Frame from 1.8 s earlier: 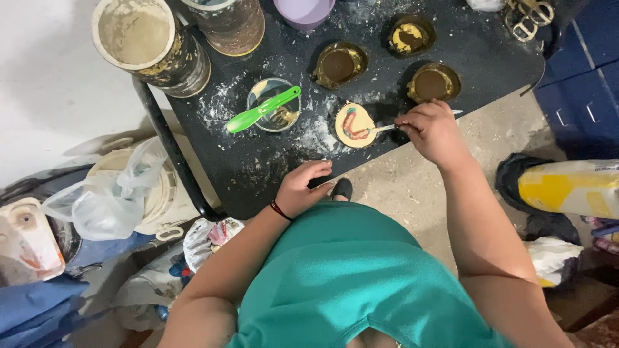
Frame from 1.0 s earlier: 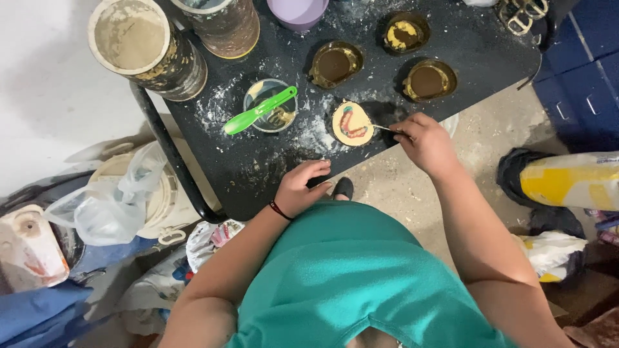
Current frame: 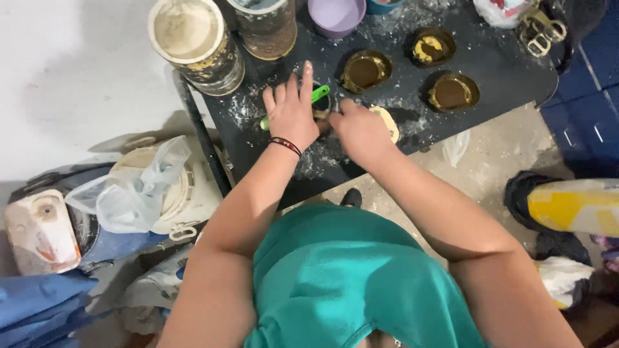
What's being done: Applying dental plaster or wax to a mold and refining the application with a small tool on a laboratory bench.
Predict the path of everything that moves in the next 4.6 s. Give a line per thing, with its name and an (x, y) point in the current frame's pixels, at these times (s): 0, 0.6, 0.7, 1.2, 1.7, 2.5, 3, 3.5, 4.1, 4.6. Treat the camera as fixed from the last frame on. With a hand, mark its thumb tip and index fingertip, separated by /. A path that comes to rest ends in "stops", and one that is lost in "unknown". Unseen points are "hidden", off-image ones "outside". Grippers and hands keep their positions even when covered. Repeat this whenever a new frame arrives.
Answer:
small metal spatula: (327, 115) (318, 120) (320, 119) (416, 128) (407, 139) (408, 137) (410, 137) (411, 129) (411, 130) (412, 146)
left hand: (328, 122)/(306, 65) (316, 129)/(305, 73) (318, 129)/(305, 73) (353, 177)/(355, 150) (348, 177)/(351, 153) stops
right hand: (350, 132)/(343, 126) (346, 118)/(339, 118) (347, 117)/(343, 123) (425, 138)/(425, 132) (417, 150)/(416, 141) (418, 146)/(417, 141) (419, 144)/(418, 141) (422, 137)/(423, 132) (423, 139)/(421, 133) (421, 153)/(421, 147)

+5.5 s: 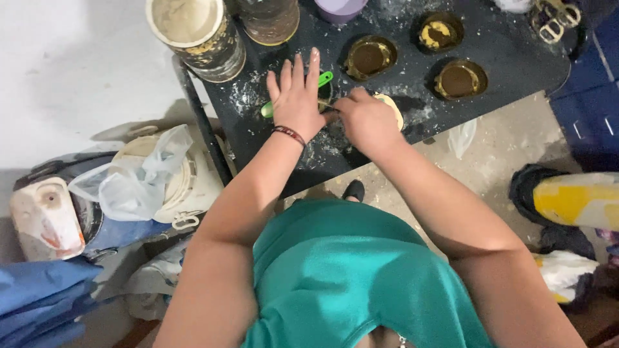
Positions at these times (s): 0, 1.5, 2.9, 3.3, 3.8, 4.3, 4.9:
small metal spatula: (332, 107) (417, 108) (333, 107) (431, 94) (417, 95) (406, 125) (365, 125)
left hand: (331, 115)/(313, 52) (378, 162)/(361, 102) (329, 111)/(314, 53) (360, 142)/(378, 101) (374, 133)/(375, 81) (377, 133)/(374, 82) (328, 129)/(315, 80)
right hand: (347, 115)/(341, 111) (429, 117)/(426, 108) (364, 127)/(355, 120) (438, 105)/(424, 111) (418, 106)/(416, 110) (413, 135)/(414, 128) (371, 134)/(373, 131)

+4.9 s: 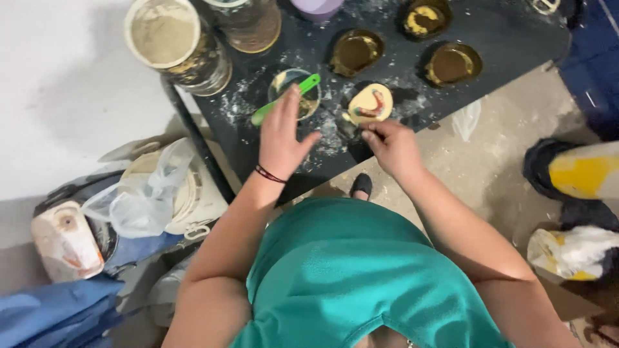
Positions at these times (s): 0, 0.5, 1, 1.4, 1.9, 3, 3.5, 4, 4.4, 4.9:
small metal spatula: (357, 124) (337, 109) (392, 133) (375, 138) (353, 136) (325, 108) (315, 108) (380, 134) (348, 128) (353, 131)
left hand: (319, 132)/(299, 86) (316, 114)/(293, 58) (345, 154)/(347, 120) (329, 167)/(331, 143) (305, 170)/(305, 149) (297, 111)/(287, 97) (312, 125)/(305, 56) (318, 125)/(305, 63) (325, 150)/(315, 102) (330, 154)/(323, 108)
right hand: (364, 133)/(366, 128) (361, 127)/(355, 121) (392, 146)/(397, 137) (374, 152)/(381, 143) (350, 145)/(358, 138) (337, 121)/(337, 109) (337, 122)/(333, 117) (381, 137)/(380, 136) (353, 139)/(350, 137) (357, 142)/(357, 140)

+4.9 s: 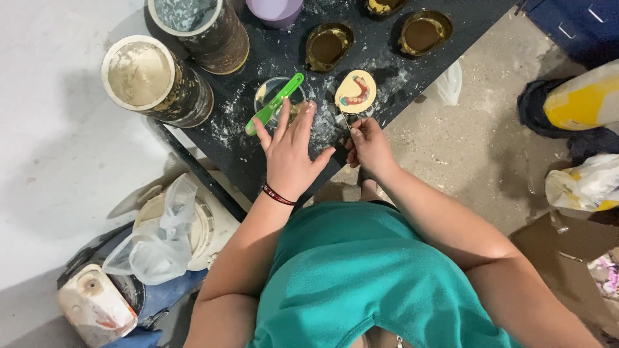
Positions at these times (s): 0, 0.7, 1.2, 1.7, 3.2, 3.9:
small metal spatula: (346, 121) (381, 114) (305, 113) (362, 105) (321, 114) (445, 36)
left hand: (332, 148)/(314, 104) (322, 147)/(299, 105) (308, 120)/(276, 67) (310, 125)/(278, 74) (308, 127)/(267, 72) (318, 123)/(282, 69)
right hand: (354, 130)/(353, 128) (391, 125)/(390, 123) (329, 124)/(320, 118) (373, 120)/(371, 108) (339, 124)/(331, 115) (444, 56)/(453, 40)

